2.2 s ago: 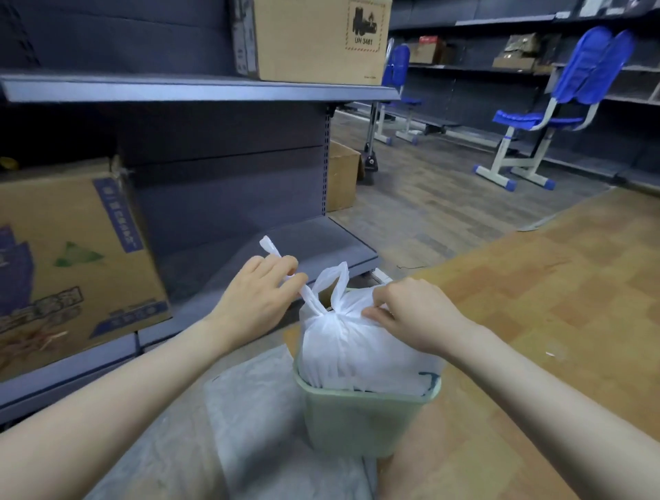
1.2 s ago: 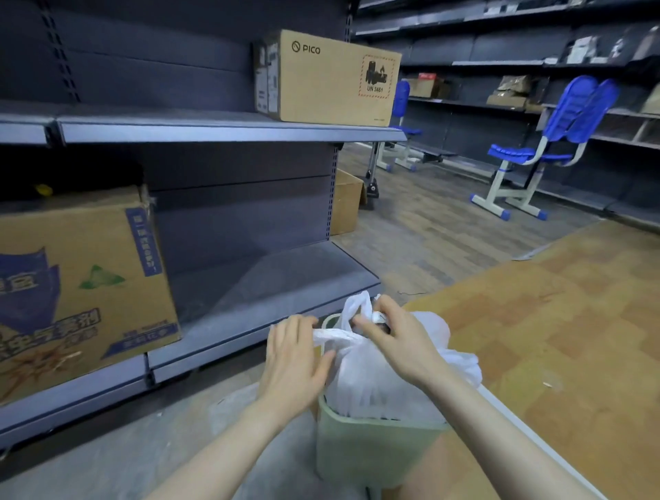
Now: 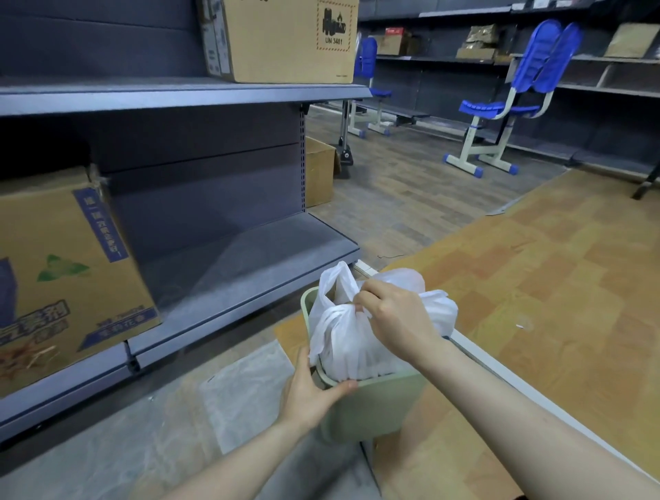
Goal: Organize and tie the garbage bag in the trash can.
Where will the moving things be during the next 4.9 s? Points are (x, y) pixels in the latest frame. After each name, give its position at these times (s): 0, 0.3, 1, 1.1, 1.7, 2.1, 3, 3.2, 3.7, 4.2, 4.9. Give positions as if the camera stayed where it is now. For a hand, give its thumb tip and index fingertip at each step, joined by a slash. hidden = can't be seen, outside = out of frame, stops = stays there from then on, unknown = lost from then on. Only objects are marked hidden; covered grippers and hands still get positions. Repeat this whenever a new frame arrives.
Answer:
filled white plastic garbage bag: (366, 328) (375, 327) (405, 285) (407, 286) (426, 288) (439, 280) (440, 283) (442, 286) (442, 291) (444, 295) (436, 296)
light green trash can: (369, 397) (376, 398) (400, 358) (401, 359) (414, 365) stops
left hand: (359, 383)/(327, 348) (373, 392)/(330, 353) (397, 356)/(370, 331) (390, 355)/(365, 328) (411, 234)/(403, 206) (406, 230)/(397, 239) (420, 226)/(428, 253) (405, 221)/(419, 253) (429, 247)/(429, 240) (434, 263)/(451, 262) (423, 256)/(424, 247)
right hand: (381, 314)/(367, 314) (388, 291)/(375, 296) (413, 258)/(407, 261) (416, 255)/(408, 258) (415, 245)/(412, 248) (431, 246)/(440, 257) (443, 237)/(439, 258) (448, 243)/(443, 261) (444, 247)/(439, 258) (449, 247)/(444, 270) (443, 251)/(435, 259)

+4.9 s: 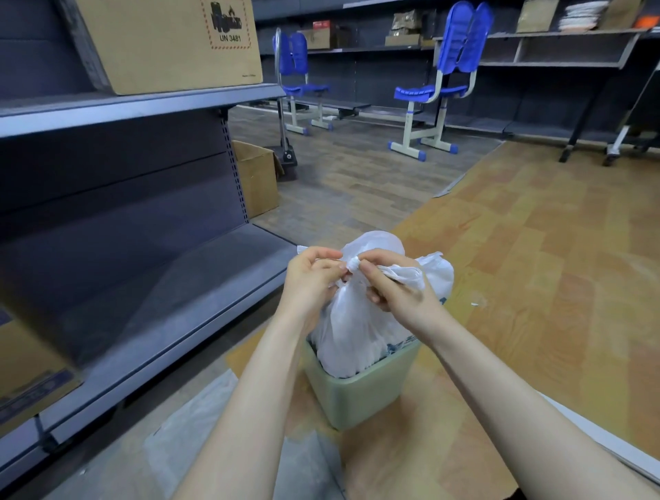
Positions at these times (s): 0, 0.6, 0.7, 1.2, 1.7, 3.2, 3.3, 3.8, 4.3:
left hand: (346, 266)/(343, 258) (352, 269)/(347, 255) (353, 270)/(346, 255) (348, 266)/(350, 254) (357, 267)/(358, 255) (344, 263)/(349, 285) (343, 265)/(356, 281) (324, 266)/(333, 279) (324, 285)/(326, 296)
right hand: (360, 261)/(351, 273) (350, 277)/(355, 283) (352, 275)/(362, 281) (346, 281)/(345, 283) (359, 271)/(379, 277) (377, 262)/(374, 256) (384, 259)/(380, 253) (409, 269)/(397, 266) (419, 269)/(456, 286)

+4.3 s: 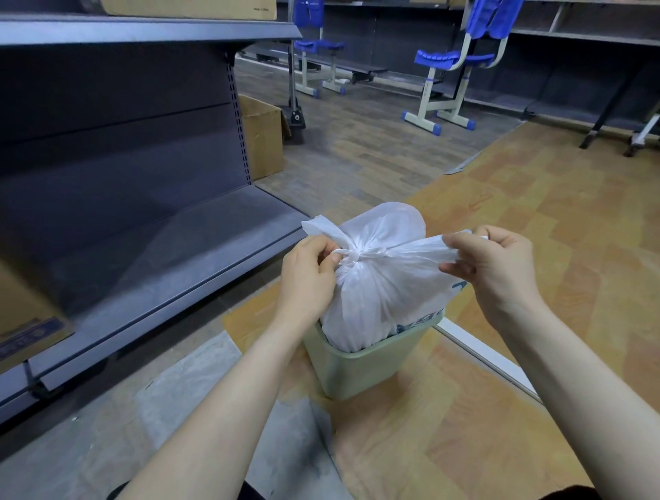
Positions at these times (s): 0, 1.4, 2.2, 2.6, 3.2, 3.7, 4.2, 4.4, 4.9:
filled white plastic garbage bag: (376, 278) (373, 280) (383, 285) (380, 287) (384, 284) (382, 270) (379, 278) (378, 280) (389, 273)
left hand: (332, 251)/(334, 263) (352, 262)/(355, 271) (329, 272)/(345, 277) (332, 275)/(349, 278) (360, 276)/(358, 279) (369, 312)/(339, 322) (340, 386)/(338, 366) (343, 368)/(342, 362) (366, 349)/(376, 350)
right hand: (441, 240)/(485, 260) (373, 303)/(400, 280) (389, 278)/(418, 305) (386, 276)/(415, 305) (445, 257)/(414, 253) (385, 279)/(360, 276) (383, 283)/(385, 281) (388, 278)/(389, 277) (420, 238)/(407, 227)

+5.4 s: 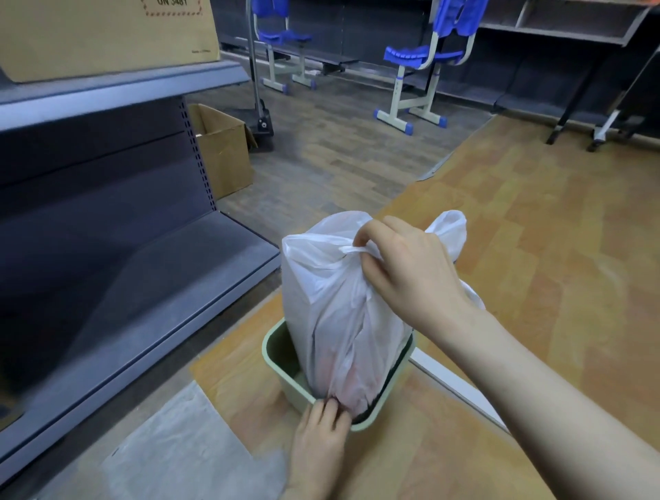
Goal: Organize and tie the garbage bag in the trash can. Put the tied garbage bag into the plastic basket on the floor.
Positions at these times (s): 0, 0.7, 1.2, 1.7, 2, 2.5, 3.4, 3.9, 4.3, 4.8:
left hand: (347, 427)/(347, 419) (23, 276)/outside unknown

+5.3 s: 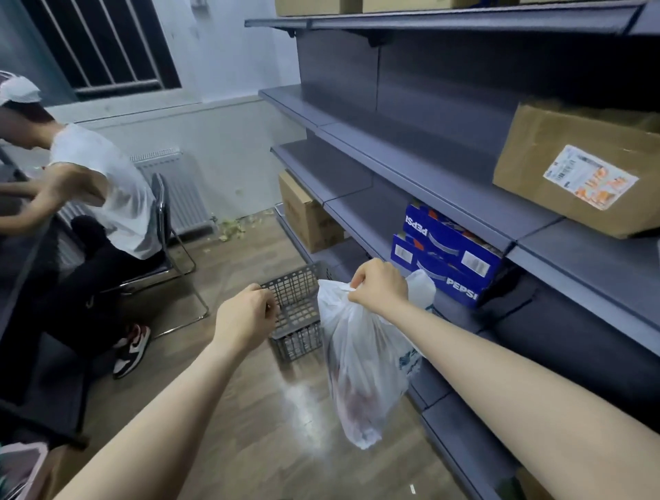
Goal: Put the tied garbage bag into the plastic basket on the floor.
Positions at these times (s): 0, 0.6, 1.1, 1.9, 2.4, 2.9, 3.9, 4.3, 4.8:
filled white plastic garbage bag: (366, 356) (311, 271) (312, 256) (299, 280) (321, 309) (320, 314) stops
left hand: (274, 302)/(273, 306) (244, 216)/(245, 221) (260, 205)/(259, 208) (267, 245)/(268, 246) (279, 266)/(277, 267) (286, 273)/(287, 275) (284, 278)/(284, 279) (285, 272)/(286, 272) (304, 265)/(308, 264)
right hand: (350, 291)/(349, 284) (294, 216)/(296, 213) (293, 211)/(295, 210) (290, 250)/(292, 250) (309, 288)/(312, 287) (316, 291)/(320, 291) (305, 295)/(316, 295) (313, 294)/(325, 295) (326, 287)/(338, 292)

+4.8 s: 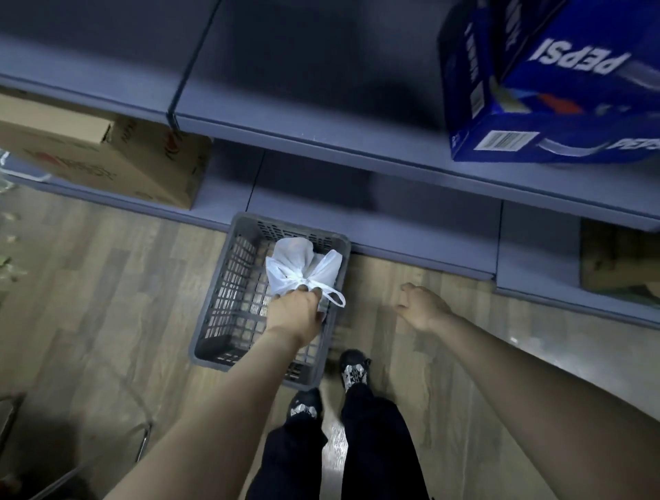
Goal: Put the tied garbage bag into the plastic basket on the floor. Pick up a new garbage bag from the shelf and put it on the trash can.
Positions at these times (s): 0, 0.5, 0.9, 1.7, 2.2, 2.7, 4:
left hand: (322, 307)/(315, 291) (318, 320)/(315, 297) (402, 345)/(400, 319) outside outside unknown
right hand: (393, 303)/(403, 287) (429, 359)/(444, 336) (562, 454)/(571, 421) outside unknown

